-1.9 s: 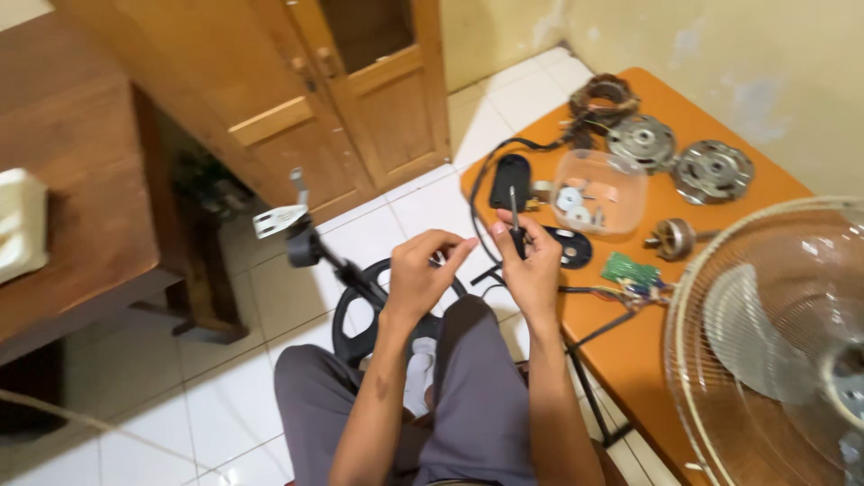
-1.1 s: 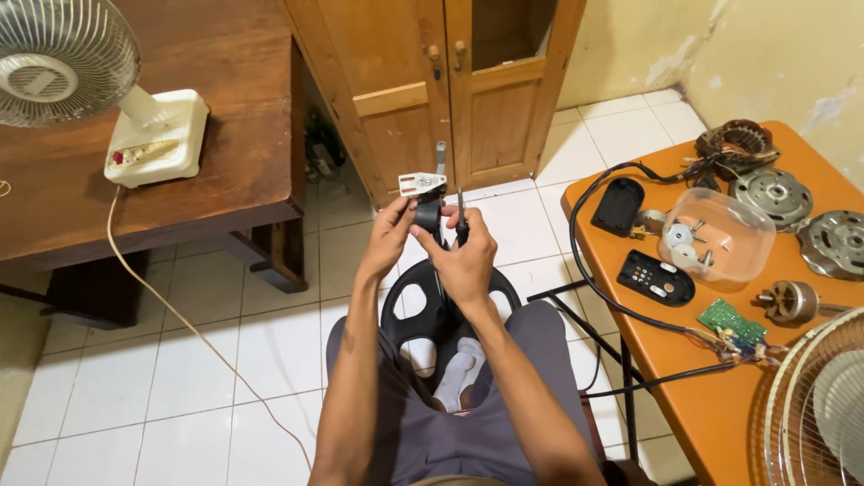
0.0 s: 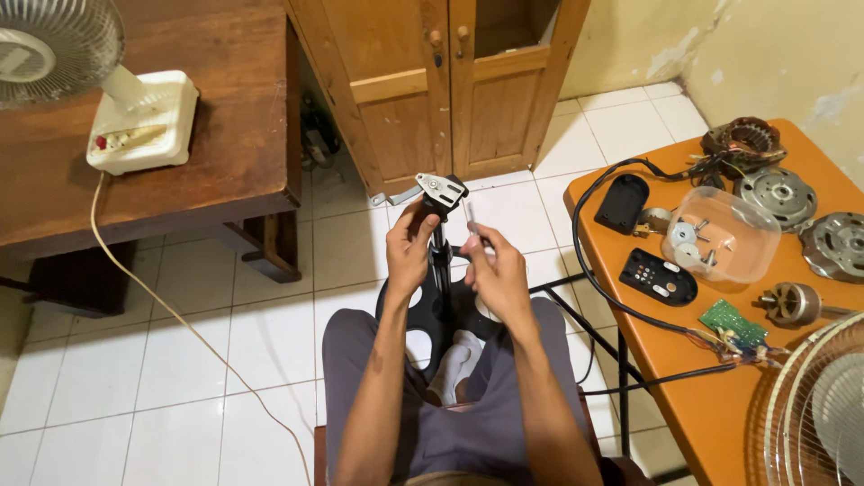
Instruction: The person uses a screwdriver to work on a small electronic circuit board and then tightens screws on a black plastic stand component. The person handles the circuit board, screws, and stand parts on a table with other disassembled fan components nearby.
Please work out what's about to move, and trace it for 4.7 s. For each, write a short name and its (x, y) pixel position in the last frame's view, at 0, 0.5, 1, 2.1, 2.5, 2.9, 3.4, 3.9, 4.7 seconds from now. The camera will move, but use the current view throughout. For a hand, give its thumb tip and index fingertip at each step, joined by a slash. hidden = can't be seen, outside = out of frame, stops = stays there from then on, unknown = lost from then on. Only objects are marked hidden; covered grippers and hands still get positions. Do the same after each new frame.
black-handled screwdriver: (477, 236) (468, 252) (467, 252) (468, 263) (467, 244) (470, 249) (469, 246) (469, 246) (464, 240)
left hand: (435, 215)/(429, 195) (435, 214)/(432, 193) (433, 216)/(428, 192) (431, 217)/(428, 194) (434, 218)/(431, 197) (428, 218)/(422, 197) (425, 224)/(437, 225) (428, 218)/(444, 218) (423, 212)/(440, 211)
right hand: (470, 240)/(468, 229) (464, 257)/(463, 247) (463, 257)/(461, 246) (468, 251)/(457, 248) (465, 255)/(470, 243) (466, 258)/(463, 234) (463, 253)/(471, 235) (466, 250)/(470, 236) (461, 243)/(464, 234)

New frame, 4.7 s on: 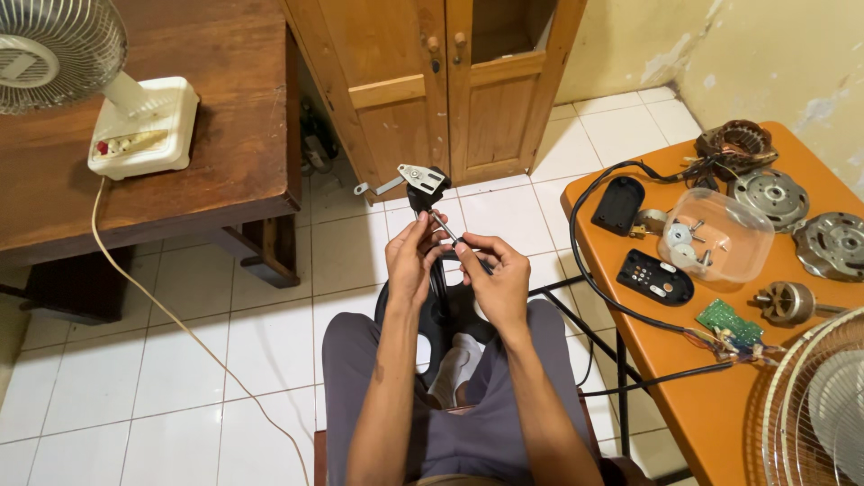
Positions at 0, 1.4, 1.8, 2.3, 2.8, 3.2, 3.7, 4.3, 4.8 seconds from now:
right hand: (459, 247)/(461, 238) (452, 251)/(463, 239) (459, 246)/(468, 238) (461, 244)/(469, 235) (459, 246)/(461, 241) (459, 248)/(468, 236) (458, 244)/(465, 232) (459, 246)/(472, 225) (454, 244)/(463, 229)

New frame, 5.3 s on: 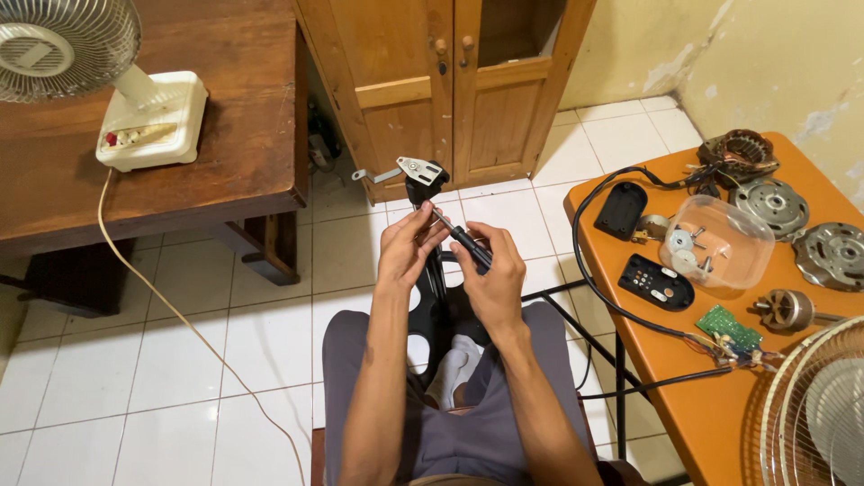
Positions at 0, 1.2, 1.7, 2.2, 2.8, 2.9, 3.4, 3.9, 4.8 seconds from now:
right hand: (457, 245)/(472, 226) (454, 243)/(475, 218) (462, 247)/(479, 231) (458, 244)/(469, 231) (457, 242)/(477, 216) (458, 238)/(482, 210) (456, 236)/(482, 204) (463, 238)/(489, 215) (461, 238)/(477, 221)

